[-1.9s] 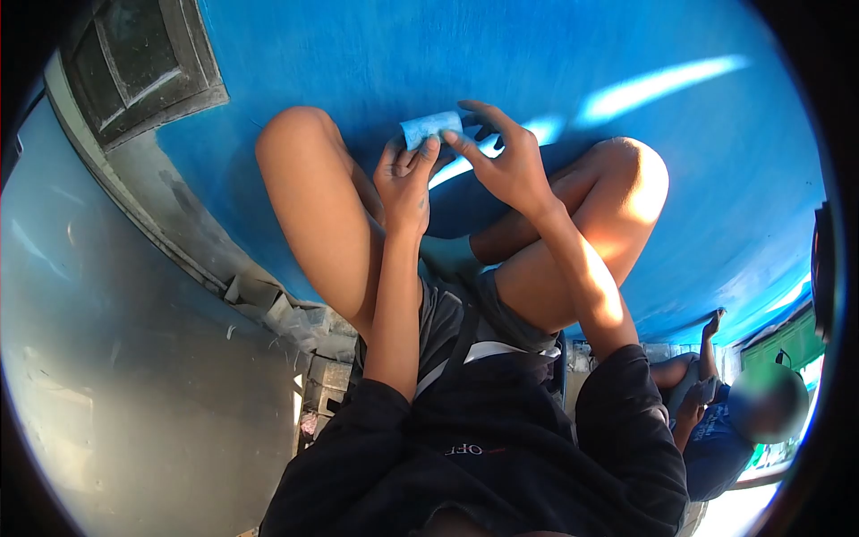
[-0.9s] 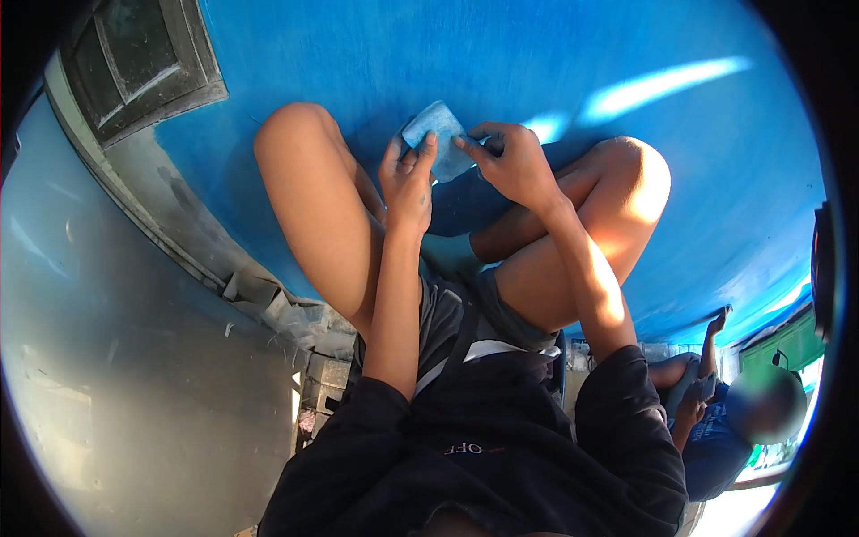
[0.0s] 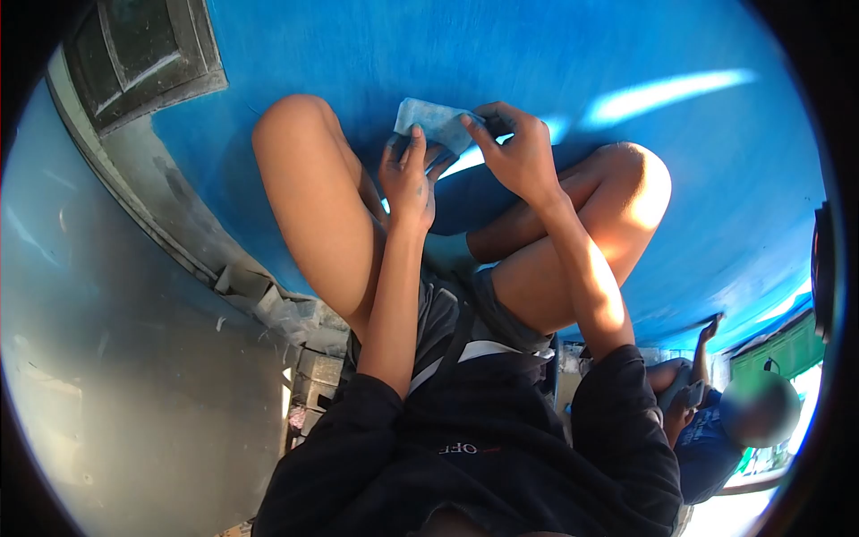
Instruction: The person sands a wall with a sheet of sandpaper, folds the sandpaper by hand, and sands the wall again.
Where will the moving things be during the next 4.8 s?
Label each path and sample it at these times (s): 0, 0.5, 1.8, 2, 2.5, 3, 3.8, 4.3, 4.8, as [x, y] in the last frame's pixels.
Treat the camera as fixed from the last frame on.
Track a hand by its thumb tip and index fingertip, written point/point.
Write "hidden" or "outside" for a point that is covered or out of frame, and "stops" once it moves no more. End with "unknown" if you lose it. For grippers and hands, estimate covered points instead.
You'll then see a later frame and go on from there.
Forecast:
blue-dusted sandpaper sheet: [436, 126] [449, 109] [422, 129] [430, 129] [451, 122] [454, 123] [512, 16] [509, 20] [504, 20]
left hand: [417, 127]/[420, 129] [444, 135]/[441, 133] [394, 132]/[402, 130] [405, 134]/[416, 132] [416, 133]/[434, 127] [424, 136]/[443, 125] [461, 163]/[465, 169] [468, 167]/[470, 176] [501, 193]/[495, 199]
right hand: [466, 123]/[475, 118] [478, 91]/[486, 74] [430, 195]/[435, 124] [431, 188]/[438, 121] [432, 179]/[440, 114] [433, 168]/[438, 105] [483, 57]/[487, 3] [486, 63]/[472, 19] [495, 58]/[478, 18]

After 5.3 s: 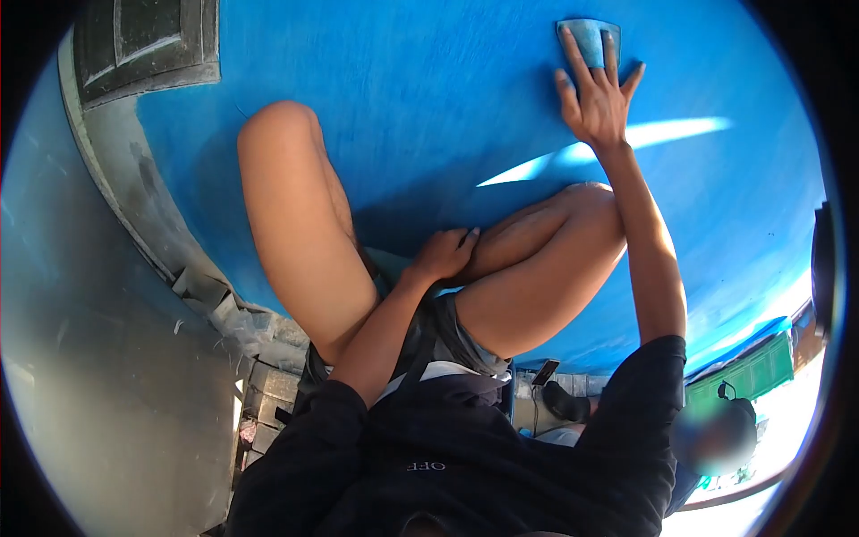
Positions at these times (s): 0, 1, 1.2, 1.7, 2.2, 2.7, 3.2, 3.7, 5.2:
blue-dusted sandpaper sheet: [589, 44] [543, 57] [546, 57] [539, 59] [545, 62] [563, 45] [565, 43] [519, 66] [572, 20]
right hand: [558, 72]/[558, 31] [529, 102]/[518, 57] [527, 99]/[520, 54] [528, 102]/[520, 56] [537, 102]/[530, 57] [539, 83]/[541, 39] [541, 80]/[544, 36] [520, 109]/[508, 64] [528, 55]/[536, 12]

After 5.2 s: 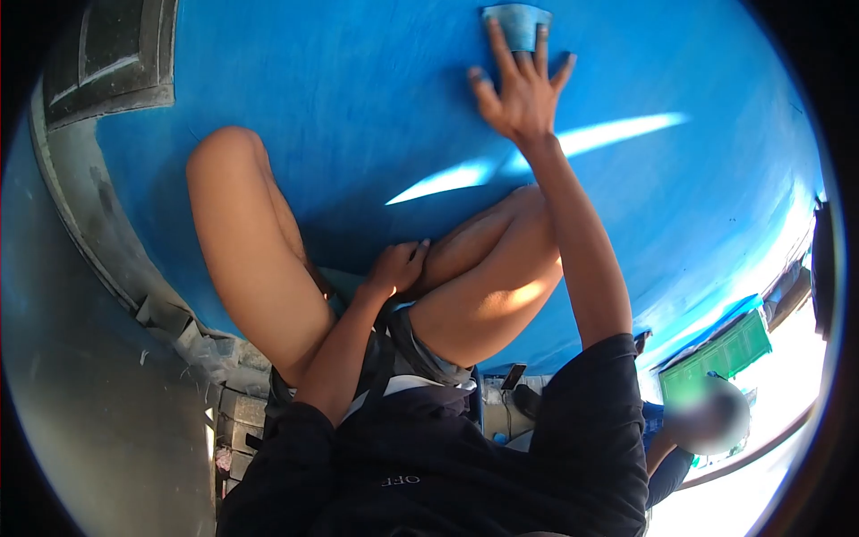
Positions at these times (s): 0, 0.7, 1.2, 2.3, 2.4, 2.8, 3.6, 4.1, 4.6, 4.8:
blue-dusted sandpaper sheet: [517, 28] [513, 40] [508, 39] [479, 40] [447, 62] [465, 49] [486, 42] [474, 48] [504, 34] [510, 37]
left hand: [425, 242]/[420, 257] [426, 242]/[421, 257] [478, 210]/[469, 195] [472, 251]/[460, 221] stops
right hand: [472, 66]/[481, 23] [482, 83]/[484, 40] [491, 79]/[482, 39] [447, 93]/[438, 48] [444, 109]/[430, 66] [444, 107]/[428, 66] [462, 91]/[461, 45] [451, 100]/[445, 55] [468, 78]/[479, 31] [465, 86]/[472, 37]

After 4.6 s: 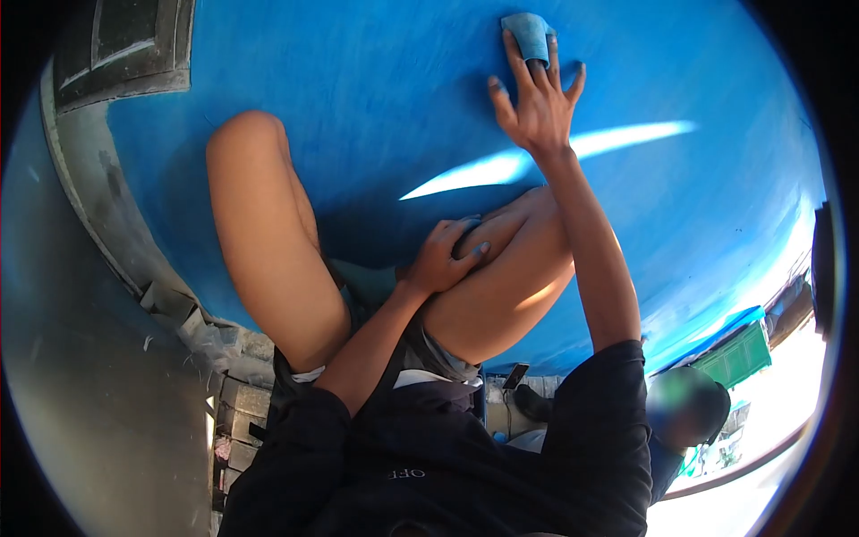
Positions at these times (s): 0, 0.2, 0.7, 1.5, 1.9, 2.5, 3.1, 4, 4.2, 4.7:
blue-dusted sandpaper sheet: [528, 36] [533, 40] [554, 54] [517, 55] [554, 71] [581, 51] [511, 48] [513, 44] [534, 35] [511, 51]
right hand: [490, 78]/[503, 32] [487, 85]/[496, 37] [515, 81]/[555, 37] [527, 84]/[515, 65] [558, 85]/[553, 74] [537, 70]/[567, 46] [488, 96]/[498, 62] [489, 93]/[497, 60] [491, 84]/[504, 46] [491, 102]/[501, 66]

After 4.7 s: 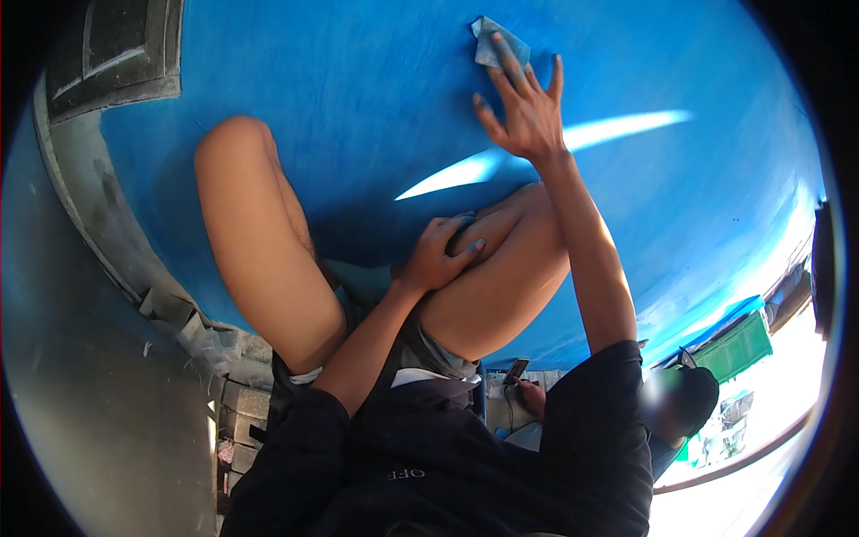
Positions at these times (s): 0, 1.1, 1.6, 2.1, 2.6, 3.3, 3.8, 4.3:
blue-dusted sandpaper sheet: [499, 46] [487, 44] [495, 40] [527, 34] [502, 46] [521, 34] [502, 43] [518, 37]
right hand: [481, 97]/[490, 60] [472, 98]/[474, 60] [472, 94]/[480, 62] [491, 75]/[509, 48] [485, 93]/[493, 63] [491, 81]/[504, 48] [482, 95]/[492, 56] [494, 81]/[508, 50]

